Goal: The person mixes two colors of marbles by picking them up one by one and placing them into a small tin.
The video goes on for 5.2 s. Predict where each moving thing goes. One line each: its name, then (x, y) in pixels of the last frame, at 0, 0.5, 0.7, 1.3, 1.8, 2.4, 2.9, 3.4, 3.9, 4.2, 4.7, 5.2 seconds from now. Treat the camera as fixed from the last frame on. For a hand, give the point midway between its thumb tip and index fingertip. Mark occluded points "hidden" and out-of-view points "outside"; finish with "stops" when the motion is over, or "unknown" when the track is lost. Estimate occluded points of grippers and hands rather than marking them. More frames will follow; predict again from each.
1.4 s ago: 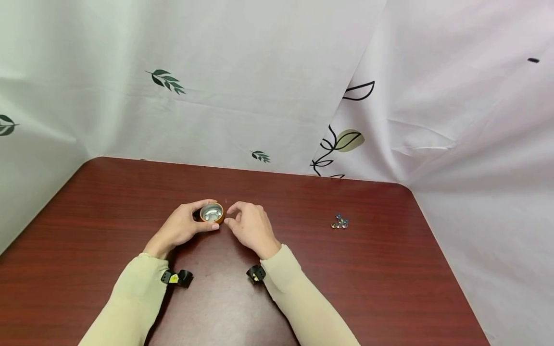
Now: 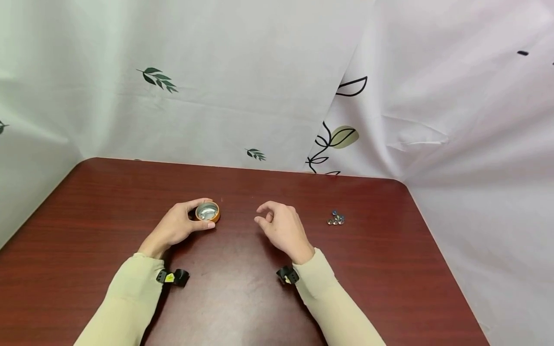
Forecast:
right hand: (251, 218) (266, 219) (271, 219) (282, 219) (308, 214) (328, 212) (338, 212) (343, 215) (343, 218) stops

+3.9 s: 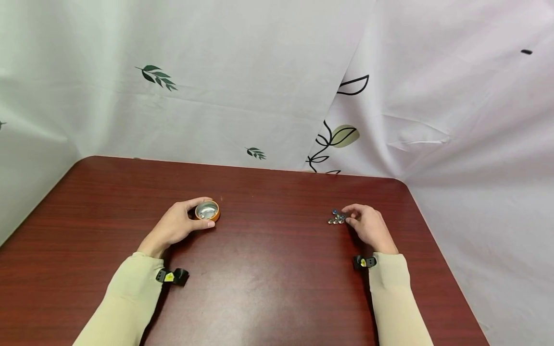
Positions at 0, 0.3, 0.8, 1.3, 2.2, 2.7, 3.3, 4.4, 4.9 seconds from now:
blue glass marble: (343, 217) (343, 217) (343, 217) (343, 217) (344, 216) (347, 215) (347, 213) (337, 209) (331, 208)
right hand: (344, 217) (343, 218) (342, 219) (342, 219) (342, 219) (345, 218) (345, 216) (336, 212) (329, 212)

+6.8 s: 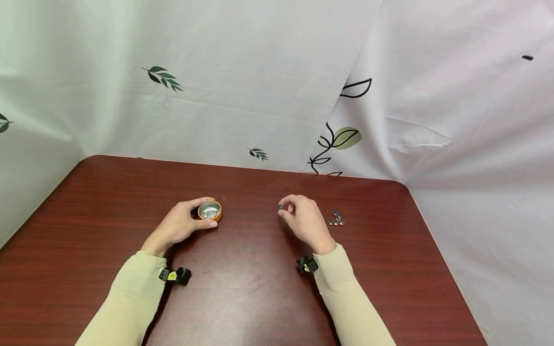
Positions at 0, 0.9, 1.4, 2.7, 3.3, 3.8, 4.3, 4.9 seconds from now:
blue glass marble: (280, 207) (248, 208) (232, 209) (217, 210) stops
right hand: (275, 211) (241, 212) (224, 212) (208, 213) (208, 213) (212, 212) (220, 208) (235, 207)

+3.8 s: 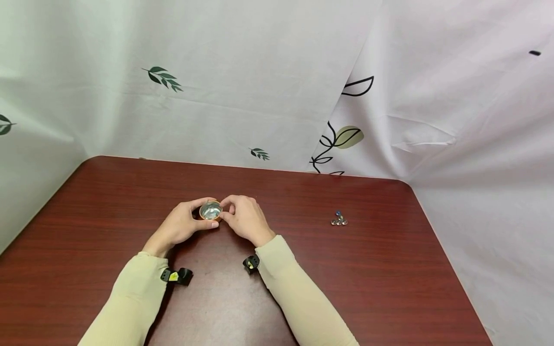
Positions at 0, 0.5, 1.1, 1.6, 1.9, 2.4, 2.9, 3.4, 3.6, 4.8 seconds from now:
right hand: (213, 212) (221, 208) (236, 208) (251, 208) (260, 208) (274, 211) (288, 210) (303, 215) (310, 216) (335, 224)

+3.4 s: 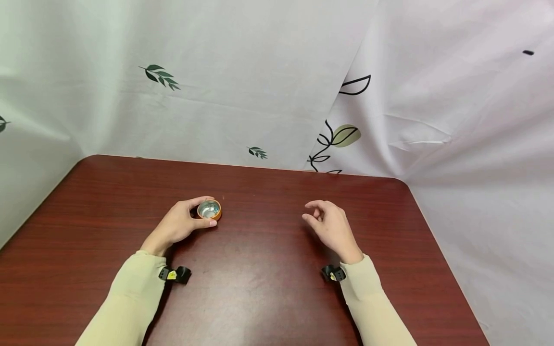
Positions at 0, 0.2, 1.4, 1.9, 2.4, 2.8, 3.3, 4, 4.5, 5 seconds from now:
right hand: (301, 214) (308, 215) (332, 222) (337, 222) stops

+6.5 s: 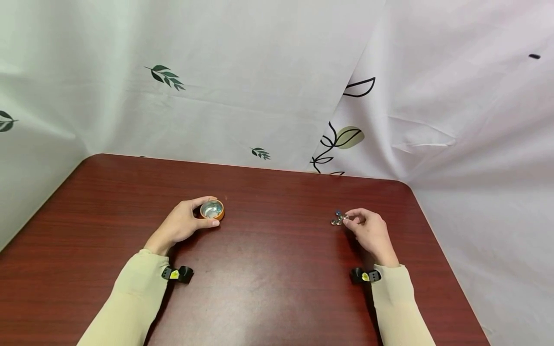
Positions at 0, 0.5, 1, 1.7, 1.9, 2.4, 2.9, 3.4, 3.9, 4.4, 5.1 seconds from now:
clear glass marble: (345, 217) (334, 211) (318, 206) (298, 205) (291, 205) (275, 205) (260, 207) (246, 207) (233, 208) (222, 208) (218, 209)
right hand: (344, 220) (332, 215) (315, 211) (294, 208) (286, 208) (270, 208) (255, 210) (240, 210) (226, 211) (215, 211) (212, 212)

